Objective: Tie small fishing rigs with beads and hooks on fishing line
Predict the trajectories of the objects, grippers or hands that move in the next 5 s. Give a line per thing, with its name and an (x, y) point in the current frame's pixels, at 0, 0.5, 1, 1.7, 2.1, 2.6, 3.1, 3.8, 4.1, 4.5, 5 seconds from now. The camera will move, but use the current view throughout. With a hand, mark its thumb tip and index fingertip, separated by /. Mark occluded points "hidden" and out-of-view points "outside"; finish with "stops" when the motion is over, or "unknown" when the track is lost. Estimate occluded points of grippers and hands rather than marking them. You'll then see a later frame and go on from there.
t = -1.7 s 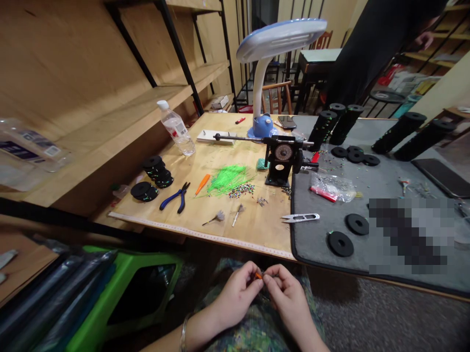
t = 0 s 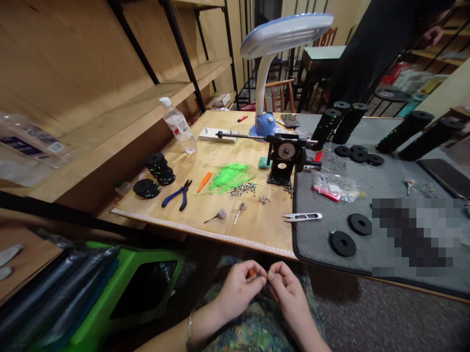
wire bunch of orange stopper beads: (254, 277) (252, 257) (237, 244) (255, 267) (259, 265) (269, 237) (278, 212) stops
dark stopper bead bunch with white stem: (240, 211) (240, 211) (240, 211) (240, 211) (240, 211) (240, 211) (247, 235) (261, 281) (264, 276) (266, 274) (265, 272)
thin clear fishing line: (267, 277) (264, 276) (260, 267) (265, 271) (266, 273) (279, 275) (276, 272) (276, 271) (270, 273) stops
left hand: (265, 280)/(266, 281) (260, 259)/(260, 260) (245, 245)/(246, 247) (270, 269)/(265, 275) (268, 269)/(267, 275) (291, 225)/(291, 208) (242, 209)/(245, 203) (269, 272)/(263, 273) (272, 275)/(263, 277) (275, 275)/(266, 280) (272, 271)/(266, 275)
right hand: (268, 270)/(271, 277) (268, 284)/(272, 292) (272, 281)/(276, 288) (275, 269)/(266, 262) (265, 274)/(263, 280) (281, 271)/(281, 280) (280, 268)/(279, 278) (280, 268)/(277, 278) (273, 270)/(269, 278) (270, 269)/(270, 277) (270, 267)/(271, 278)

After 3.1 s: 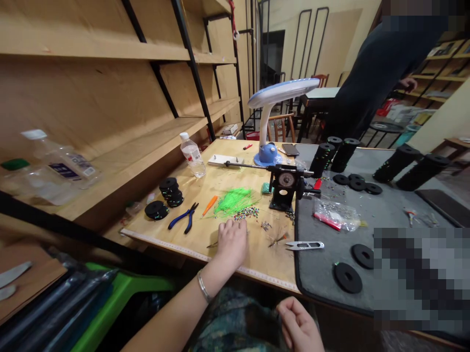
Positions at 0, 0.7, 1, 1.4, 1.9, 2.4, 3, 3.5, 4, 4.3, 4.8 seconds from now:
dark stopper bead bunch with white stem: (248, 263) (261, 317) (264, 311) (266, 309) (266, 307) (263, 303) (263, 302) (264, 303) (265, 307) (267, 308) (268, 311)
thin clear fishing line: (278, 309) (277, 307) (271, 309) (270, 308) (271, 307) (272, 308) (268, 312) (268, 310) (269, 308) (271, 309) (274, 307)
left hand: (244, 234)/(246, 228) (269, 307)/(263, 308) (273, 310)/(264, 314) (275, 311)/(266, 317) (273, 306)/(267, 311) (268, 299)/(262, 307) (268, 299)/(262, 307) (268, 301)/(262, 309) (267, 307)/(266, 314) (269, 309)/(268, 316) (271, 313)/(269, 318)
right hand: (281, 303)/(280, 317) (281, 303)/(278, 316) (273, 304)/(270, 316) (271, 303)/(271, 315) (271, 301)/(272, 315) (274, 304)/(276, 320) (268, 309)/(272, 325) (269, 305)/(272, 322) (270, 303)/(270, 313) (269, 304)/(273, 313) (277, 301)/(277, 310)

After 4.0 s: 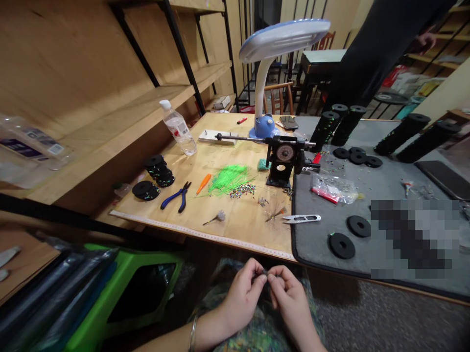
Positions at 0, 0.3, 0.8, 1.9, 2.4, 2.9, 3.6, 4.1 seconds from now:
dark stopper bead bunch with white stem: (263, 274) (265, 275) (266, 277) (262, 280) (261, 283) (262, 283) (255, 263) (240, 247)
thin clear fishing line: (267, 275) (269, 275) (272, 274) (276, 277) (277, 278) (275, 278) (266, 279) (261, 269)
left hand: (265, 274)/(264, 279) (267, 275)/(267, 281) (269, 278)/(268, 283) (269, 281)/(266, 283) (274, 289)/(269, 283) (267, 286)/(268, 288) (260, 263)/(263, 269) (249, 250)/(250, 256)
right hand: (268, 271)/(268, 278) (267, 272)/(271, 278) (275, 268)/(275, 276) (278, 268)/(279, 276) (278, 269)/(279, 278) (278, 270)/(279, 278) (266, 288)/(272, 295) unknown

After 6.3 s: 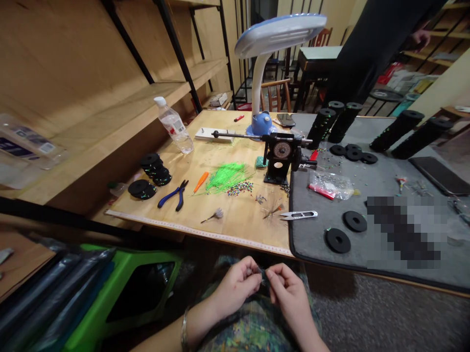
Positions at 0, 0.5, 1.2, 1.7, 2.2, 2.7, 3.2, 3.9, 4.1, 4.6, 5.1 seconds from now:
left hand: (265, 274)/(256, 276) (268, 272)/(258, 277) (265, 267)/(257, 273) (262, 265)/(256, 272) (261, 266)/(257, 273) (261, 269)/(259, 276) (260, 274)/(259, 281) (265, 279)/(262, 285) (265, 279)/(262, 284) (270, 288)/(264, 278) (265, 277)/(264, 279)
right hand: (267, 269)/(267, 278) (266, 268)/(265, 277) (265, 269)/(264, 279) (262, 274)/(263, 287) (261, 274)/(263, 287) (263, 271)/(264, 283) (264, 271)/(264, 277) (270, 267)/(272, 275) stops

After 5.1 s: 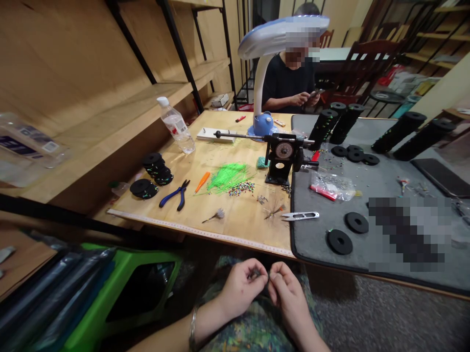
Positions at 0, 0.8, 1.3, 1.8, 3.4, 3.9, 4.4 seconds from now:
dark stopper bead bunch with white stem: (259, 276) (250, 258) (257, 265) (260, 273) (250, 211) stops
left hand: (266, 278)/(265, 280) (255, 257)/(253, 267) (263, 266)/(264, 264) (266, 263)/(260, 273) (261, 192)/(265, 190) (284, 191)/(288, 190) (282, 187)/(290, 191)
right hand: (271, 267)/(271, 276) (262, 284)/(269, 292) (272, 276)/(274, 285) (273, 270)/(265, 273) unknown

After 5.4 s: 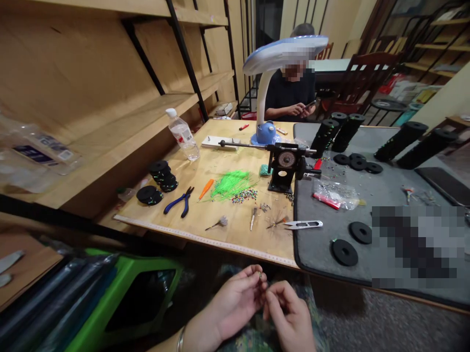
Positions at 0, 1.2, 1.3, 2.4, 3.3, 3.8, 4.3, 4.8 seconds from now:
thin clear fishing line: (265, 290) (265, 291) (265, 290) (266, 289) (268, 263) (263, 252) (258, 248) hidden
left hand: (261, 274)/(260, 270) (264, 276)/(262, 272) (265, 279)/(263, 275) (266, 276)/(263, 283) (234, 260)/(246, 268) (219, 248)/(227, 257) (225, 243)/(224, 253) (251, 281)/(251, 295)
right hand: (267, 293)/(266, 306) (266, 293)/(266, 308) (266, 292)/(266, 308) (266, 285)/(266, 298) (292, 270)/(292, 282) (299, 252)/(300, 261) (296, 245)/(290, 241) (314, 277)/(309, 257)

